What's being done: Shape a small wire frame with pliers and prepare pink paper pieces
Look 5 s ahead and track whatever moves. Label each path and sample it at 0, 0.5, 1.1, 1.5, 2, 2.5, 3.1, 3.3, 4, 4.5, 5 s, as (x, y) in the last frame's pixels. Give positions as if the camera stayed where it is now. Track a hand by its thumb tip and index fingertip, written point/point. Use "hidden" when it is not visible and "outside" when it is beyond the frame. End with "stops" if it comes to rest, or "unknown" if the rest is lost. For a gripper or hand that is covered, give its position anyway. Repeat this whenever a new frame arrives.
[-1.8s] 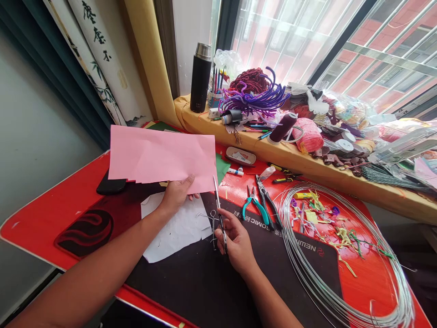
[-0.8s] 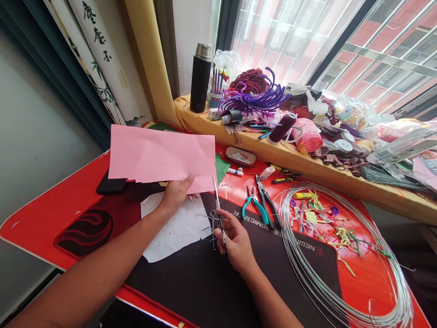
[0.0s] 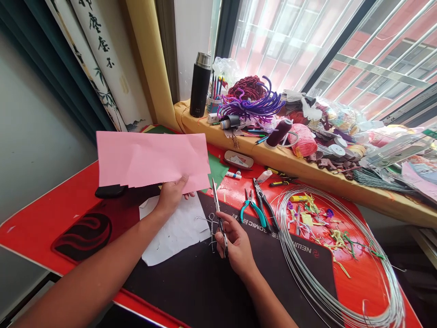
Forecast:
large pink paper sheet: (153, 160) (157, 166) (162, 173) stops
metal scissors: (219, 216) (233, 200) (230, 185) stops
small pink paper strip: hidden hidden hidden hidden hidden hidden (214, 204) (215, 209) (249, 220) (222, 224) (221, 230)
left hand: (190, 174)/(191, 184) (187, 173)/(189, 176) (204, 188)/(210, 189) (203, 188)/(208, 189) (204, 189)/(208, 190) (204, 190)/(208, 191) (211, 202)/(208, 208) (211, 205)/(208, 211) (205, 191)/(201, 196) (207, 196)/(204, 200) (220, 223)/(221, 220)
right hand: (216, 231)/(216, 213) (227, 214)/(229, 199) (235, 197)/(229, 185) (234, 191)/(230, 189) (216, 185)/(216, 181) (216, 183)/(216, 183) (217, 198)/(218, 205) (218, 207)/(218, 213) (251, 221)/(251, 230) (230, 225)/(231, 234) (231, 232)/(231, 240)

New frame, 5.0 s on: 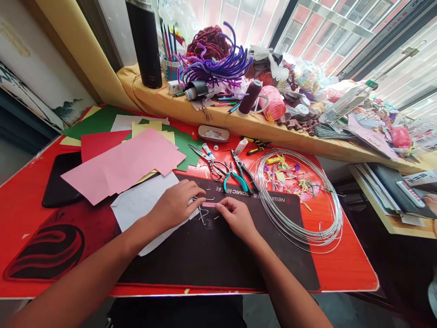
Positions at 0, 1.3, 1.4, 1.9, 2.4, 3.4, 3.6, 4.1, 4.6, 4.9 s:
small pink paper strip: (208, 205) (223, 209) stops
left hand: (205, 199)/(206, 196) (216, 205)/(215, 208) stops
right hand: (217, 204)/(219, 211) (264, 183)/(259, 185) (259, 185)/(255, 187) (264, 179)/(260, 181) (284, 178)/(279, 180) (262, 199)/(260, 195) (263, 195)/(259, 194) (253, 155)/(251, 154) (251, 148)/(249, 149) (254, 147)/(252, 146)

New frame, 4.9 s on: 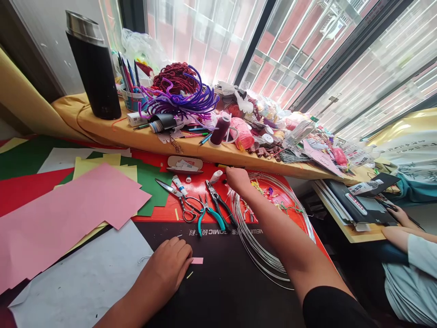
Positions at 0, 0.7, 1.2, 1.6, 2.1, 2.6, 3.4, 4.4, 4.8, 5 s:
thin red paintbrush: hidden (257, 178) (273, 197) (283, 204) (255, 214) (244, 219) (243, 233) (259, 246) (255, 250) (248, 254)
small white glue bottle: (216, 176) (216, 176) (219, 174) (209, 211) (192, 256) (193, 264) (189, 265) (183, 262) (185, 265) (187, 268)
left hand: (187, 254)/(188, 263) (201, 211)/(202, 197) (222, 179)/(220, 176) (218, 217)/(211, 217) (203, 259)/(202, 247) (202, 268)/(200, 258) (200, 272)/(195, 261) (187, 264)/(187, 253) (188, 267)/(189, 257) (192, 269)/(192, 260)
right hand: (229, 175)/(227, 173) (249, 186)/(248, 188) (260, 204)/(256, 207) (273, 209)/(267, 211) (238, 227)/(236, 229) (223, 235)/(228, 242) (212, 260)/(211, 263) (235, 257)/(227, 254) (224, 265)/(218, 264) (214, 274)/(206, 274)

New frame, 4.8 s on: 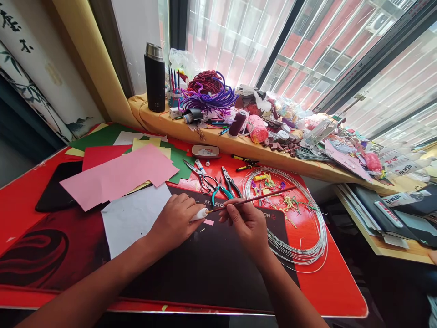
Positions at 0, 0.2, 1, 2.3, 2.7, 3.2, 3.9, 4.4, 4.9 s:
thin red paintbrush: (253, 200) (247, 203) (249, 202) (257, 209) (247, 213) (242, 214) (244, 208) (249, 206) (251, 208)
right hand: (228, 206)/(224, 206) (220, 210)/(215, 211) (226, 208)/(221, 207) (232, 210)/(226, 209) (220, 213)/(213, 213) (214, 215)/(206, 214) (221, 211)/(216, 212) (229, 207)/(224, 209) (228, 209)/(222, 211)

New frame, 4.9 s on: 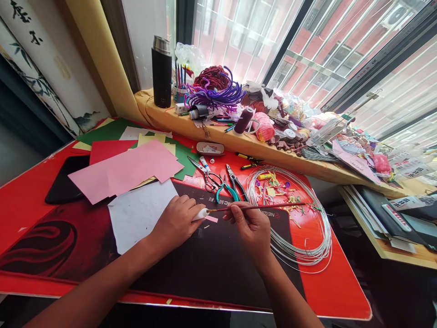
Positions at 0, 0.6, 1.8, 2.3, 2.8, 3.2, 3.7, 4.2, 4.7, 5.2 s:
thin red paintbrush: (258, 207) (260, 208) (261, 213) (261, 214) (261, 218) (262, 217) (260, 221) (261, 220) (267, 219) (276, 238)
small white glue bottle: (201, 214) (200, 212) (199, 214) (199, 214) (198, 213) (198, 214) (197, 214) (197, 213) (199, 183) (223, 157)
left hand: (202, 215)/(203, 210) (202, 214)/(204, 210) (205, 218)/(204, 214) (207, 219)/(203, 219) (207, 218)/(202, 218) (207, 219)/(202, 219) (204, 217)/(203, 215) (204, 218)/(202, 216) (208, 187)/(202, 186) (226, 161)/(224, 157)
right hand: (234, 207)/(228, 209) (239, 207)/(231, 210) (241, 209)/(232, 210) (240, 211)/(232, 210) (242, 215)/(233, 214) (243, 213)/(235, 212) (240, 217)/(231, 216) (241, 215)/(232, 214) (255, 215)/(246, 214) (268, 233)/(257, 232)

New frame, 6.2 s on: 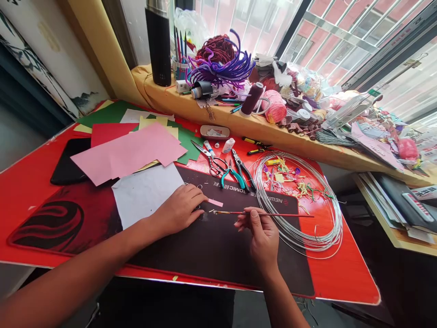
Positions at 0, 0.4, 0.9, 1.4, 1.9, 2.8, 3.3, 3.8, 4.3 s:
small pink paper strip: (216, 202) (216, 204) (221, 208) hidden hidden (221, 216) (222, 221) (197, 187) (174, 186)
thin red paintbrush: (262, 214) (262, 212) (264, 212) (272, 211) (271, 211) (268, 210) (269, 212) (265, 207) (228, 183)
left hand: (203, 210)/(208, 204) (212, 203)/(211, 199) (217, 204)/(216, 203) (226, 209)/(225, 209) (225, 211)/(225, 213) (218, 210)/(217, 213) (223, 216)/(219, 218) (210, 187)/(207, 189) (172, 181)/(172, 182)
right hand: (254, 210)/(246, 211) (257, 208)/(249, 209) (263, 209)/(255, 210) (273, 207)/(264, 208) (272, 207)/(262, 208) (269, 207)/(261, 208) (270, 207)/(261, 209) (266, 203)/(259, 205) (222, 181)/(217, 184)

